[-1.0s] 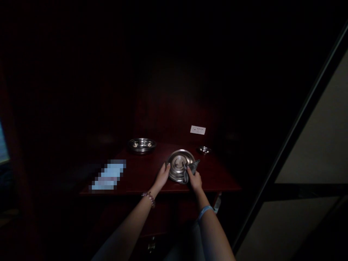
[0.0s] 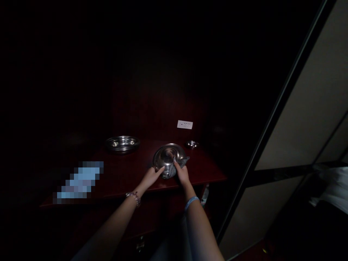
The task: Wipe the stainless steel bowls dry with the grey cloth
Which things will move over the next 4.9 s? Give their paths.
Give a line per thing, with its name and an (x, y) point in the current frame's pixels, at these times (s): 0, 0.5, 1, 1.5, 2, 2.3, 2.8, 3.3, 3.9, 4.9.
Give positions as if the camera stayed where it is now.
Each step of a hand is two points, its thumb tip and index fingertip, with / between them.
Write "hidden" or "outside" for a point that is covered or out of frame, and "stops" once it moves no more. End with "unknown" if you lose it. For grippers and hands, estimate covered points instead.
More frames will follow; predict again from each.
left hand: (165, 167)/(166, 165) (162, 166)/(163, 163) (157, 161)/(158, 162) (165, 168)/(163, 165) (166, 170)/(166, 168) (164, 167)/(164, 168) (156, 161)/(155, 161) (165, 169)/(160, 159) (164, 168)/(162, 161) (159, 165)/(160, 163)

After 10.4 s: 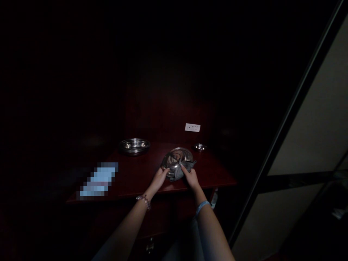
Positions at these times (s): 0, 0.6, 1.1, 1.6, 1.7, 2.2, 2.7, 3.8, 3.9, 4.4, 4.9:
left hand: (169, 168)/(170, 164) (164, 163)/(167, 163) (165, 163)/(167, 169) (165, 163)/(167, 169) (165, 164)/(167, 168) (172, 169)/(168, 161) (174, 170)/(173, 167) (171, 170)/(171, 166) (171, 170)/(171, 166) (169, 163)/(169, 161) (173, 170)/(165, 159)

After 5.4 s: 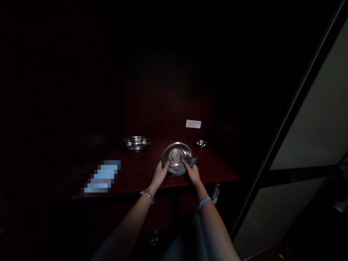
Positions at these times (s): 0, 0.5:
left hand: (169, 162)/(168, 159) (176, 168)/(170, 160)

